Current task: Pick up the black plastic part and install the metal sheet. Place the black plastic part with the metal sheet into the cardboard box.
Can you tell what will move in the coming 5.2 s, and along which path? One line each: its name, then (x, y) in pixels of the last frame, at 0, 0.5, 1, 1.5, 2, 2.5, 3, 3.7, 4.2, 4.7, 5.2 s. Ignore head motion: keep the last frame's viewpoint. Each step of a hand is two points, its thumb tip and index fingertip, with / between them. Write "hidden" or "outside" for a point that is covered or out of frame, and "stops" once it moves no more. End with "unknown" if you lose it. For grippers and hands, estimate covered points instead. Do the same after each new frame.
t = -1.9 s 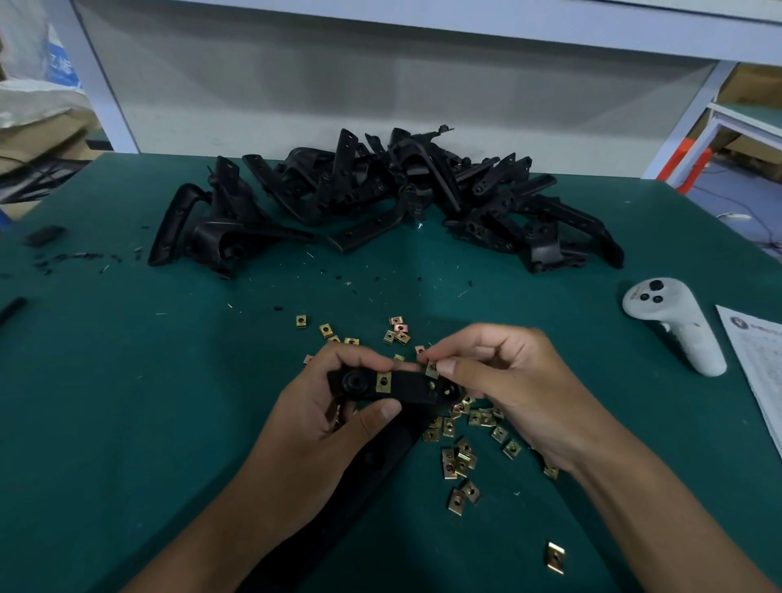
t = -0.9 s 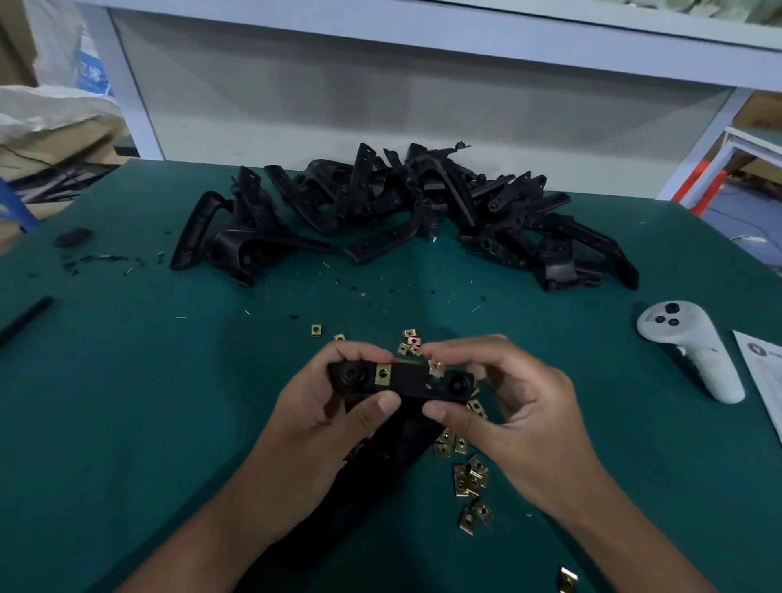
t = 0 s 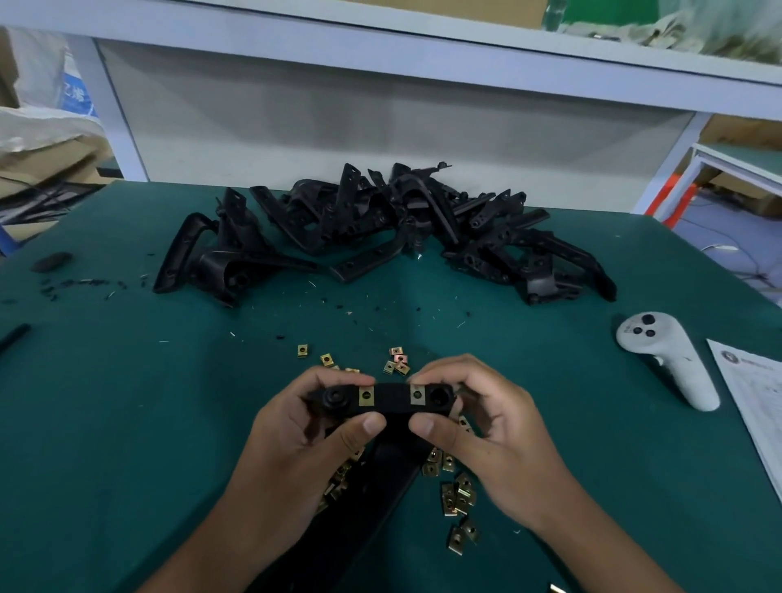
black plastic handle part: (385, 452) (388, 458) outside hidden hidden hidden hidden hidden hidden hidden hidden
black plastic handle part: (495, 253) (495, 253) (495, 253) (495, 253) (505, 267) (531, 213) (318, 399) (348, 424) (364, 434) (376, 448) (375, 445)
brass metal clip: (418, 395) (421, 390) outside hidden hidden hidden hidden hidden hidden hidden hidden
left hand: (389, 423)/(371, 386) (380, 429)/(378, 392) outside outside (262, 347)/(300, 382) (265, 345)/(302, 369) (369, 409)/(299, 310) (347, 388)/(305, 325) (378, 403)/(347, 371) (392, 404)/(357, 361) (380, 410)/(357, 380)
right hand: (412, 415)/(412, 384) (413, 410)/(415, 382) outside unknown

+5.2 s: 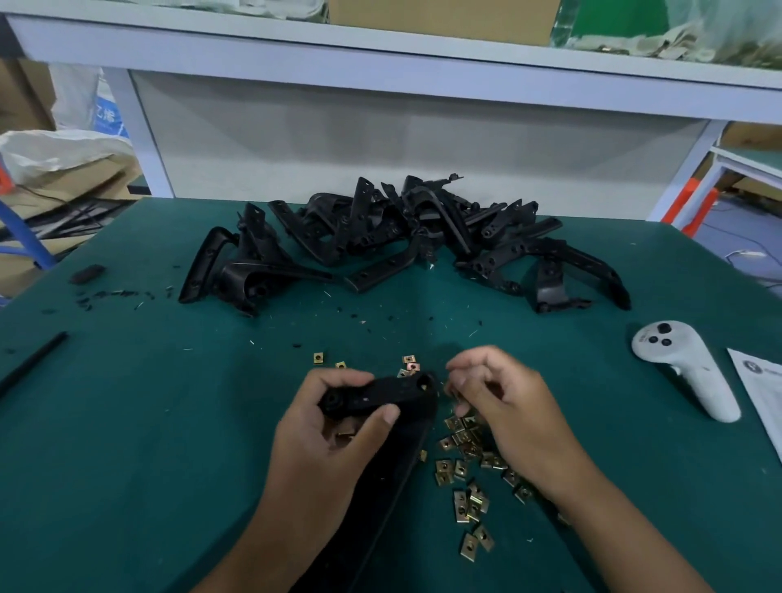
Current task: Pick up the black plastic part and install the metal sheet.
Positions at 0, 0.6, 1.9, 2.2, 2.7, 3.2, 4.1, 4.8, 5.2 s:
black plastic handle part: (389, 452) (404, 473) (383, 520) (383, 472) (399, 468) (410, 466) (410, 495) (426, 536) (409, 521)
brass metal clip: (452, 389) (452, 372) (407, 433) (356, 394) (368, 397) (370, 398) (395, 428) hidden hidden
brass metal clip: hidden hidden hidden (445, 442) (473, 386) (480, 382) (459, 390) (434, 434) (447, 410)
brass metal clip: hidden hidden hidden hidden hidden hidden hidden (425, 433) (395, 400)
left hand: (393, 416)/(371, 387) (433, 449)/(403, 414) (443, 464)/(412, 402) (388, 413)/(373, 378) (396, 423)/(381, 388) (401, 422)/(385, 382) (427, 455)/(413, 413) (427, 443)/(423, 432) (411, 419)/(396, 406)
right hand: (452, 374)/(448, 374) (454, 375)/(436, 356) (436, 399)/(400, 415) (445, 440)/(440, 415) (467, 386)/(468, 374) (479, 366)/(468, 362) (458, 377)/(443, 365) (431, 455)/(428, 391) (444, 431)/(454, 391)

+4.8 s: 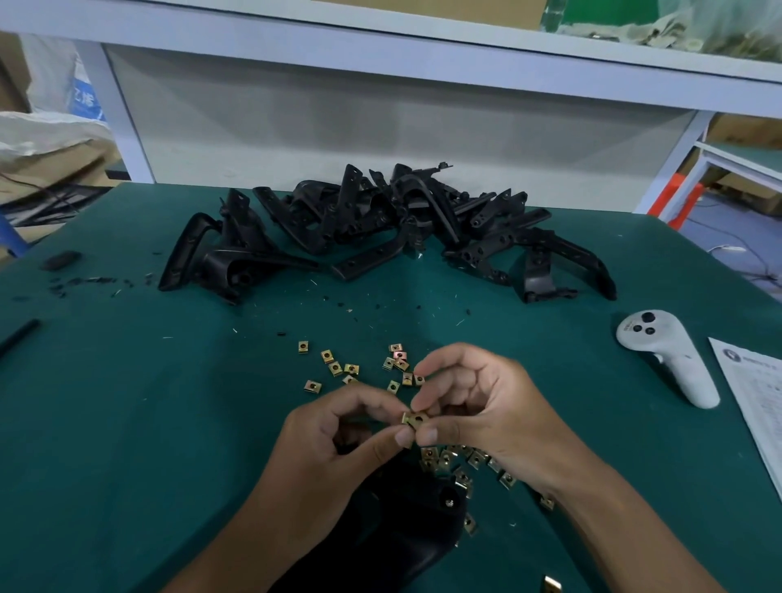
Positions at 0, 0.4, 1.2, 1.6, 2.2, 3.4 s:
black plastic handle part: (403, 520) (386, 505) (365, 491) (348, 492) (361, 486) (350, 463)
brass metal clip: hidden hidden (366, 428) (369, 421) (368, 419) (351, 399)
brass metal clip: (418, 421) (431, 396) (418, 398) (415, 408) (417, 405) (405, 401)
brass metal clip: (408, 419) (378, 387) (400, 413) hidden hidden hidden
left hand: (410, 429)/(407, 418) (394, 405)/(380, 393) (408, 443)/(389, 396) (409, 458)/(386, 411) (412, 446)/(383, 404) (405, 443)/(376, 389)
right hand: (414, 441)/(412, 377) (428, 417)/(439, 377) (414, 399)/(421, 365) (416, 402)/(415, 371) (423, 400)/(425, 374) (401, 417)/(414, 382)

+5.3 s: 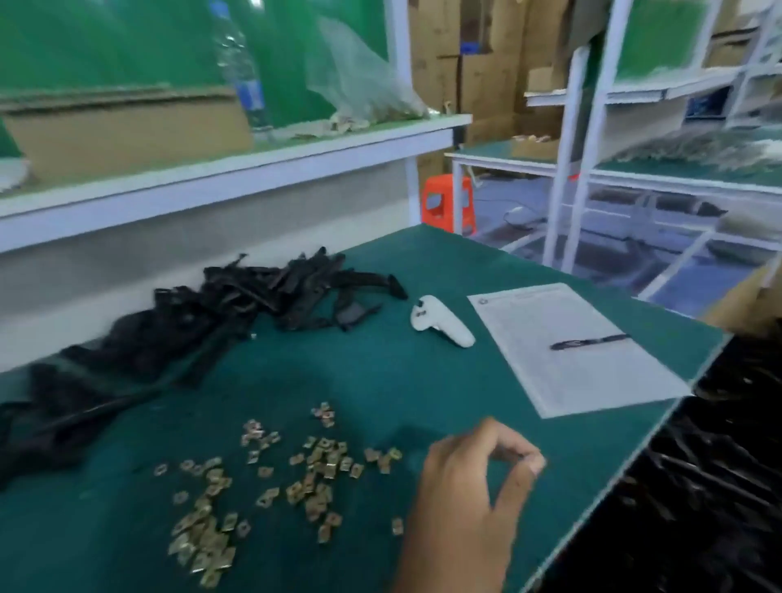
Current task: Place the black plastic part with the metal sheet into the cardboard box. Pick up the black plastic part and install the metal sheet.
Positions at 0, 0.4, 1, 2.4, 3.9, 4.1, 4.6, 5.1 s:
black plastic handle part: (305, 306) (305, 306) (303, 294) (222, 488) (275, 543) (276, 543) (275, 548) (275, 580)
brass metal clip: hidden hidden hidden (245, 495) (221, 469) (217, 473) (222, 475) (243, 496)

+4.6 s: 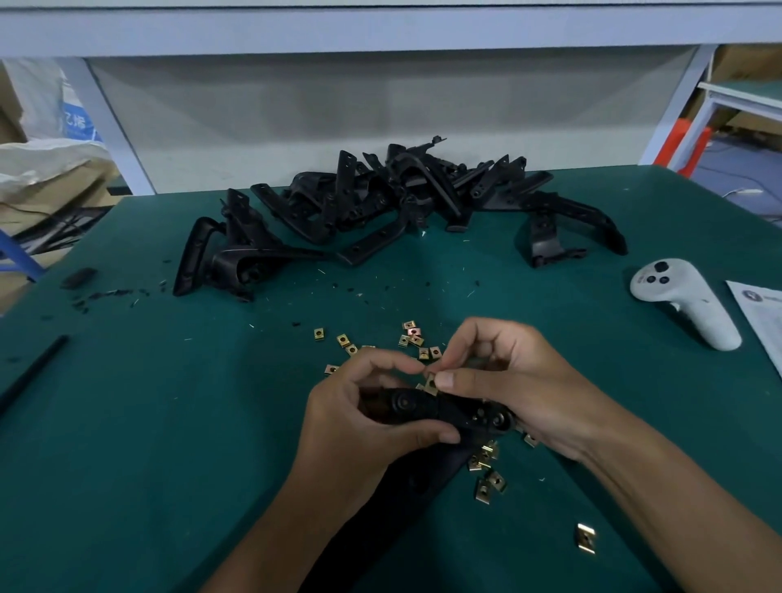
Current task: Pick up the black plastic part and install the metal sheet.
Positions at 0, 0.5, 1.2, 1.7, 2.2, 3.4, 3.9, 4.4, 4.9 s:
black plastic handle part: (418, 467) (415, 501) (426, 443) (411, 451) (419, 450) (366, 385) (382, 395) (390, 399) (395, 399)
brass metal clip: (430, 385) (449, 423) (431, 368) (432, 374) (431, 384) (329, 322) (354, 333) (363, 340) (368, 341)
brass metal clip: hidden hidden hidden hidden hidden (417, 404) (441, 343) (450, 339) (456, 330)
left hand: (465, 449)/(428, 375) (470, 487)/(447, 399) (432, 409)/(418, 379) (447, 407)/(419, 376) (441, 414)/(410, 381) (333, 337)/(313, 310) (363, 350)/(341, 330) (375, 361)/(352, 344) (393, 375)/(379, 327)
right hand: (425, 387)/(441, 369) (445, 431)/(451, 403) (439, 371)/(425, 352) (440, 370)/(430, 372) (442, 368)/(423, 376) (418, 404)/(414, 400) (447, 341)/(435, 335) (450, 343)/(416, 335) (448, 332)/(420, 332)

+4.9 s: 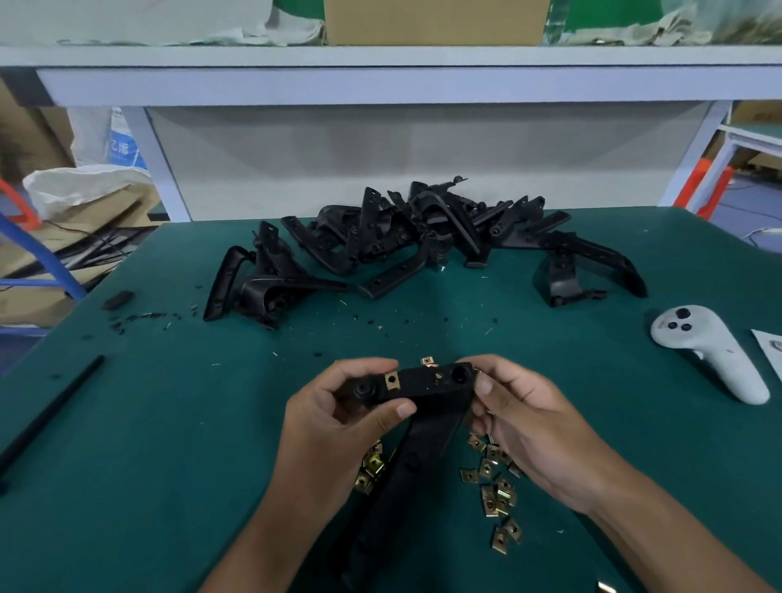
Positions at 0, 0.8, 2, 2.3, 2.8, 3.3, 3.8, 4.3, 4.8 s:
black plastic handle part: (415, 440) (423, 444) (420, 455) (422, 459) (430, 477) (419, 466) (409, 431) (422, 447) (425, 437)
brass metal clip: (392, 381) (394, 381) (409, 411) (410, 413) (428, 438) (412, 427) (385, 378) (402, 393) (406, 383)
brass metal clip: (477, 373) (491, 359) (456, 404) (457, 407) (479, 451) (461, 437) (434, 371) (452, 388) (454, 376)
left hand: (416, 417)/(402, 367) (427, 406)/(402, 376) (449, 442)/(425, 399) (452, 448)/(425, 402) (468, 479)/(448, 436) (459, 460)/(435, 418) (421, 399)/(397, 365) (429, 414)/(404, 386) (424, 405)/(407, 374)
right hand: (469, 375)/(441, 373) (491, 365)/(478, 356) (461, 398)/(452, 389) (464, 403)/(452, 395) (475, 446)/(471, 440) (464, 430)/(453, 423) (444, 412)/(433, 353) (456, 402)/(444, 372) (452, 391)/(445, 360)

